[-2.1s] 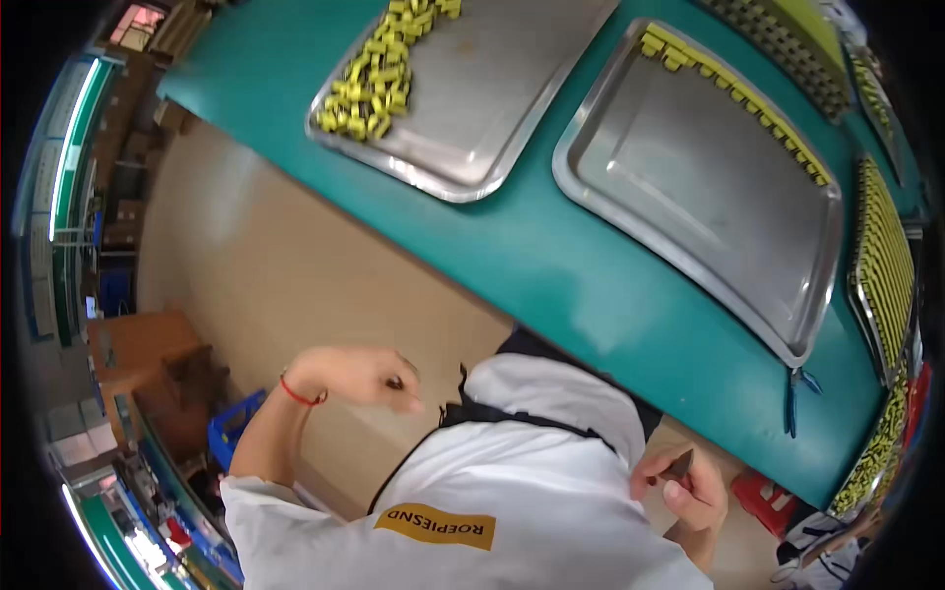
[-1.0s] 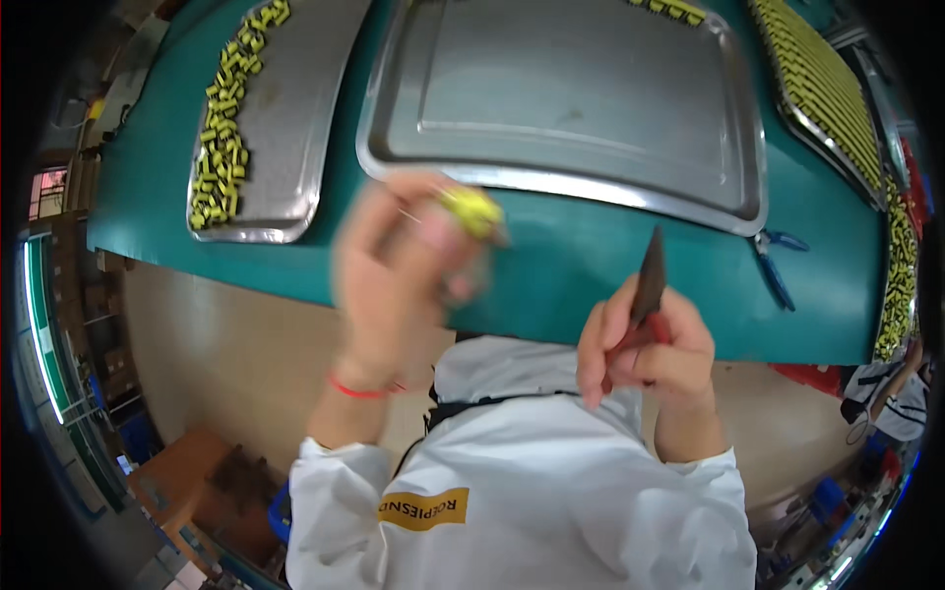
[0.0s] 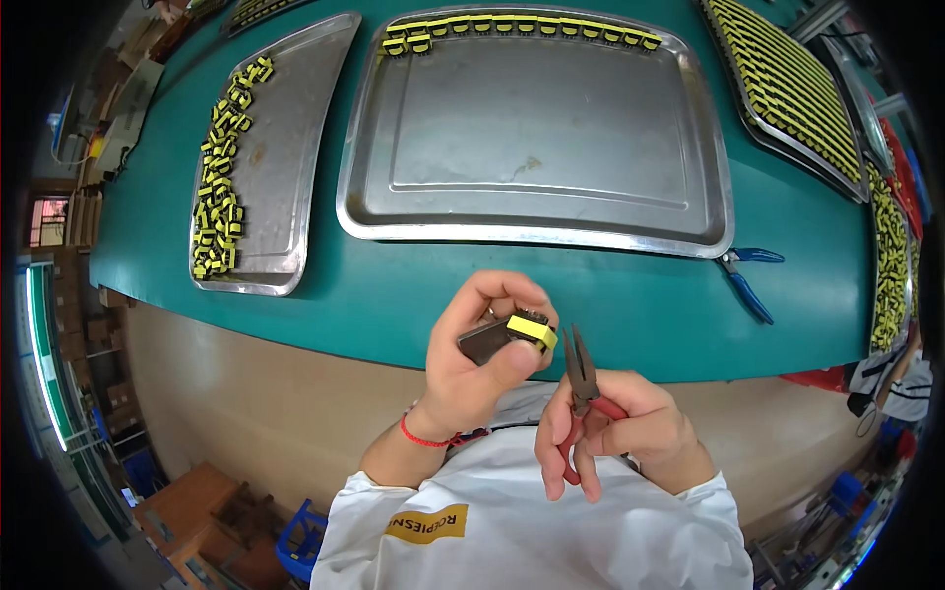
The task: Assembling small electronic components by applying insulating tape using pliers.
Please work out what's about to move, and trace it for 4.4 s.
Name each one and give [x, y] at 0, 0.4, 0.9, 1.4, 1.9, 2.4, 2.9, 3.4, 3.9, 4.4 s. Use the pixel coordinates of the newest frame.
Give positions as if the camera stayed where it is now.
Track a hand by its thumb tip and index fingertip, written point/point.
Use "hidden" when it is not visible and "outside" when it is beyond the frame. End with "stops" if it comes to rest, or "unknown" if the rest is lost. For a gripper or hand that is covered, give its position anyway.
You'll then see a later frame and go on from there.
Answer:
red-handled needle-nose pliers: [585, 391] [569, 396] [577, 393] [561, 393] [572, 405] [569, 392] [567, 397] [630, 359] [622, 384] [613, 369]
dark square plate: [484, 341] [489, 345] [482, 365] [489, 370] [487, 358] [490, 369] [485, 362] [500, 346] [510, 333] [522, 362]
small yellow and black transformer: [532, 332] [533, 336] [544, 332] [536, 338] [537, 325] [539, 340] [534, 330] [546, 327] [555, 365] [553, 356]
left hand: [536, 348]/[543, 291] [501, 326]/[571, 297] [527, 350]/[540, 291] [533, 341]/[550, 304] [541, 334]/[544, 297] [541, 344]/[548, 312] [545, 335]/[542, 300] [560, 338]/[554, 310] [418, 284]/[544, 251] [463, 331]/[608, 322]
right hand: [605, 452]/[562, 434] [605, 459]/[547, 443] [597, 442]/[565, 431] [577, 441]/[540, 432] [598, 451]/[541, 439] [600, 433]/[559, 426] [591, 452]/[540, 434] [571, 385]/[579, 344] [549, 397]/[565, 344] [548, 377]/[567, 336]

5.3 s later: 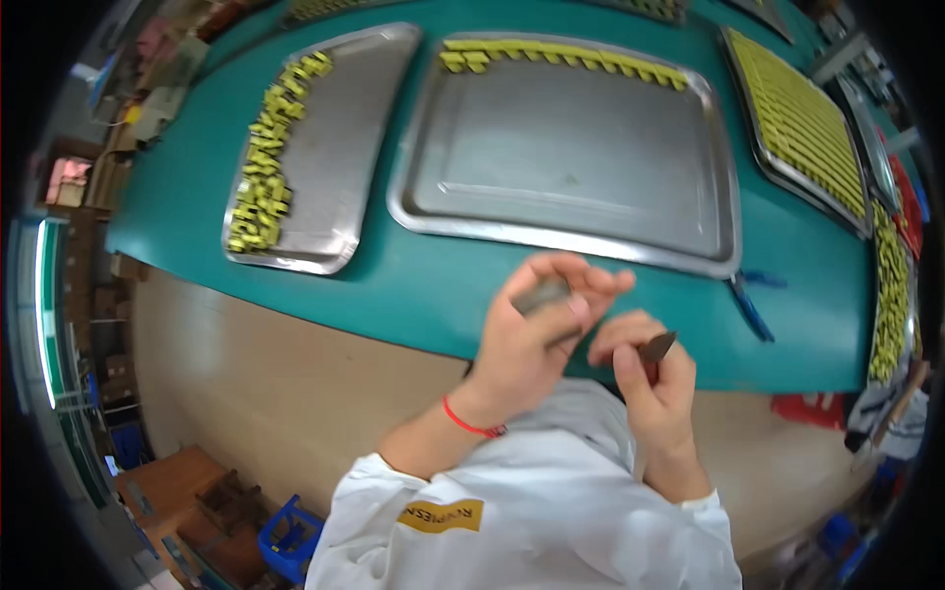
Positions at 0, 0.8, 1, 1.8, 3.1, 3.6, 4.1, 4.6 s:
red-handled needle-nose pliers: [651, 353] [645, 319] [655, 321] [659, 326] [623, 179] [538, 58] [521, 56] [514, 54]
dark square plate: [545, 308] [605, 328] [606, 319] [587, 320] [359, 288] hidden hidden hidden
small yellow and black transformer: hidden hidden hidden [589, 331] [542, 187] [529, 67] [513, 68] [505, 65]
left hand: [580, 302]/[584, 268] [628, 338]/[647, 261] [638, 347]/[645, 263] [623, 318]/[643, 281] [371, 243]/[391, 240] [493, 81]/[491, 64] [484, 76]/[486, 55] [476, 75]/[465, 51]
right hand: [608, 350]/[606, 345] [600, 334]/[607, 310] [609, 332]/[616, 306] [598, 341]/[623, 299] [560, 204]/[562, 171] [526, 86]/[549, 78] [515, 79]/[526, 66] [514, 76]/[520, 62]

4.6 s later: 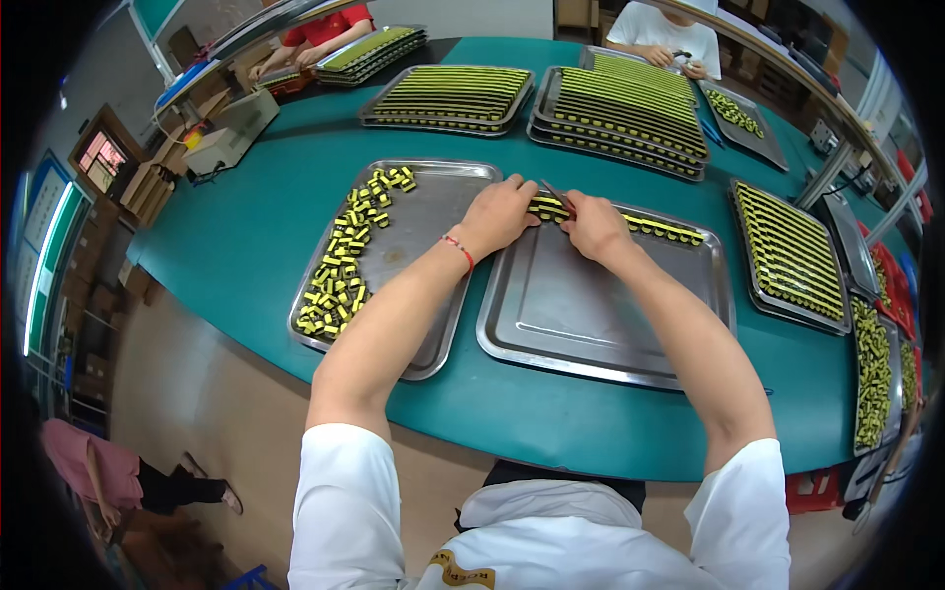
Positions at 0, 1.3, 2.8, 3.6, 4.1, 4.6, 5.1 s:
red-handled needle-nose pliers: [569, 206] [647, 411] [620, 474] [620, 482] [649, 477] [674, 461] [659, 457]
dark square plate: hidden hidden [579, 452] [581, 450] [583, 444] [601, 428] [623, 439]
small yellow and black transformer: hidden hidden [624, 422] [626, 424] [629, 429] [647, 446] [630, 446]
left hand: [536, 221]/[530, 197] [490, 194]/[492, 186] [606, 433]/[627, 407] [617, 434]/[624, 411] [625, 441]/[623, 420] [578, 399]/[625, 401] [592, 429]/[658, 420]
right hand: [566, 226]/[572, 214] [639, 426]/[629, 403] [632, 510]/[604, 494] [634, 518]/[602, 506] [630, 513]/[614, 492] [622, 472]/[648, 434] [614, 470]/[630, 437]

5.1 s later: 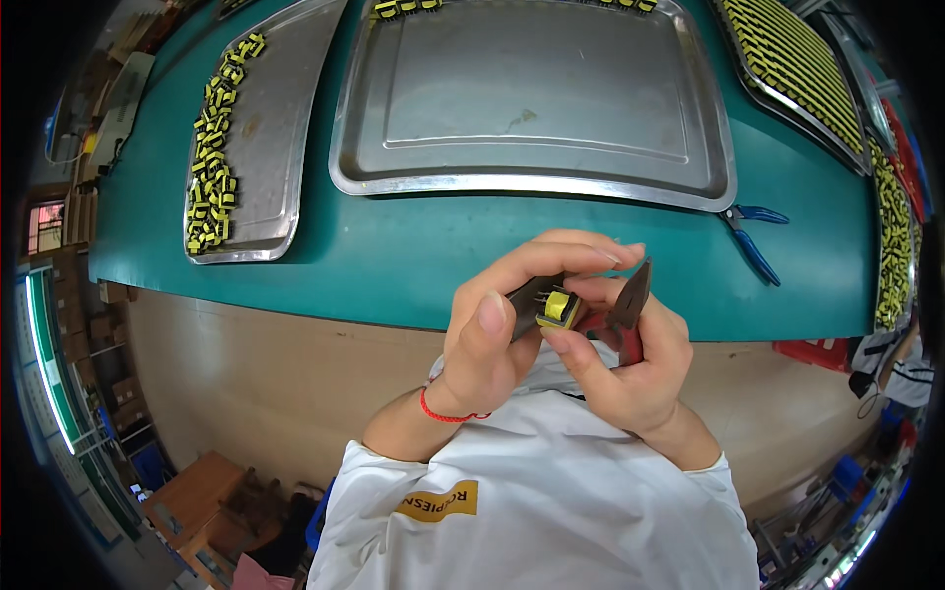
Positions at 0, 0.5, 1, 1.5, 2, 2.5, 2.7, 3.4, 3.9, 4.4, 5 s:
red-handled needle-nose pliers: [623, 317] [619, 304] [654, 291] [627, 302] [623, 283] [713, 224] [645, 60] outside [520, 99] [663, 253] [587, 362]
dark square plate: [530, 304] [538, 296] [530, 276] [537, 308] [554, 307] [322, 221] hidden hidden hidden [381, 198] [487, 287]
small yellow and black transformer: [558, 308] [557, 295] [527, 275] [558, 300] [572, 291] [648, 226] [574, 66] [492, 14] outside stops
small yellow and black transformer: hidden hidden hidden hidden hidden hidden hidden hidden hidden [389, 143] [540, 260]
left hand: [452, 295]/[606, 259] [494, 236]/[604, 232] [546, 245]/[561, 207] [566, 293]/[603, 236] [596, 301]/[599, 205] [342, 172]/[372, 165] [241, 96]/[236, 113] [245, 103]/[224, 108] [248, 126]/[247, 131] [338, 140]/[398, 87] [558, 274]/[549, 233]
right hand: [554, 338]/[572, 284] [550, 329]/[574, 270] [591, 299]/[606, 256] [562, 326]/[574, 281] [571, 309]/[573, 267] [650, 247]/[663, 199] [588, 94]/[592, 62] [463, 8]/outside [538, 128]/[524, 103] [641, 281]/[636, 241] [604, 413]/[557, 381]

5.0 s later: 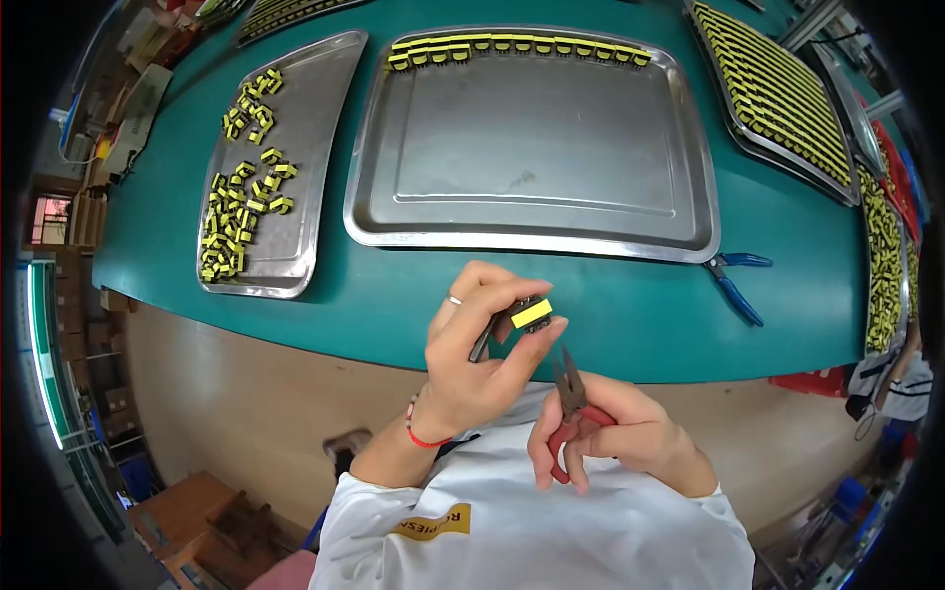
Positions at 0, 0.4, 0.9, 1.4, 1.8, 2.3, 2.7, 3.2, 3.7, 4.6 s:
red-handled needle-nose pliers: [573, 404] [585, 407] [558, 411] [570, 399] [568, 395] [567, 388] [574, 393] [615, 367] [603, 360] [598, 343]
dark square plate: [484, 338] [487, 340] [503, 368] [500, 372] [503, 368] [503, 358] [505, 364] [519, 358] [527, 340] [545, 340]
small yellow and black transformer: [532, 314] [528, 331] [525, 343] [541, 340] [539, 341] [541, 330] [546, 338] [557, 344] [551, 354] [560, 341]
left hand: [548, 326]/[540, 291] [529, 357]/[538, 293] [496, 341]/[580, 315] [539, 351]/[553, 297] [533, 343]/[553, 312] [535, 339]/[553, 310] [549, 343]/[554, 315] [576, 353]/[572, 329] [447, 298]/[584, 283] [517, 302]/[597, 280]
right hand: [589, 449]/[545, 421] [601, 457]/[556, 433] [592, 462]/[540, 446] [586, 437]/[552, 422] [585, 434]/[557, 423] [592, 438]/[552, 420] [597, 438]/[556, 421] [555, 376]/[584, 334] [545, 377]/[565, 330] [547, 362]/[565, 324]

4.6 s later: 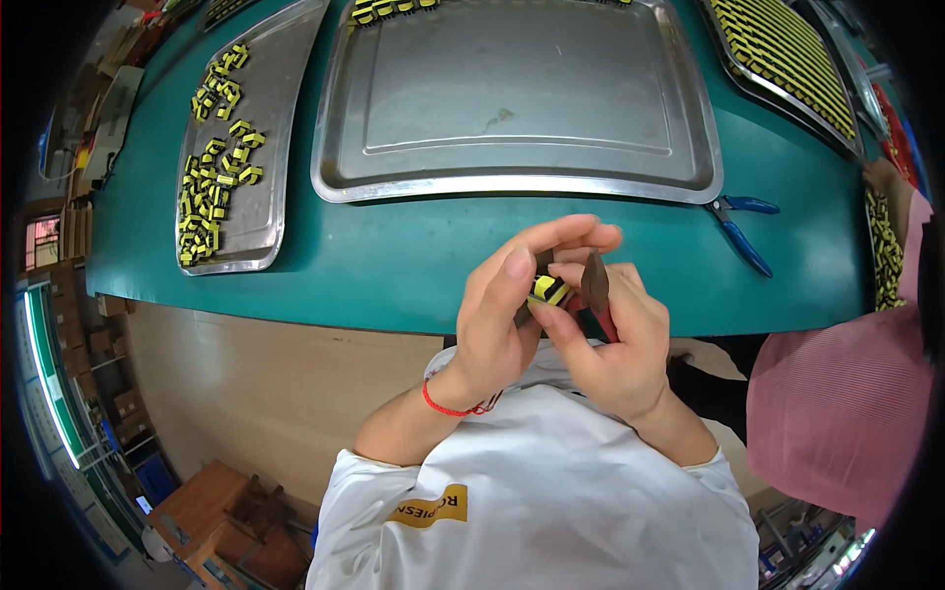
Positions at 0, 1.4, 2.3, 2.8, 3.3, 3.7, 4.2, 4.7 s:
red-handled needle-nose pliers: [595, 292] [568, 285] [655, 298] [658, 313] [634, 310] [630, 302] [624, 287] [599, 257]
dark square plate: [533, 289] [520, 281] [491, 263] [489, 277] [522, 307] [548, 302] [551, 309] hidden
small yellow and black transformer: [551, 291] [527, 271] [481, 256] [480, 268] [542, 311] [563, 306] [548, 287] [534, 270]
left hand: [498, 247]/[590, 222] [498, 213]/[566, 215] [480, 224]/[479, 199] [439, 253]/[464, 181] [571, 297]/[510, 171] [594, 338]/[565, 178] [592, 312]/[598, 201] [444, 221]/[493, 184]
right hand: [538, 315]/[557, 272] [572, 292]/[542, 257] [577, 318]/[587, 273] [577, 327]/[588, 286] [570, 336]/[573, 287] [550, 335]/[562, 287] [564, 315]/[569, 280] [536, 299]/[548, 253]

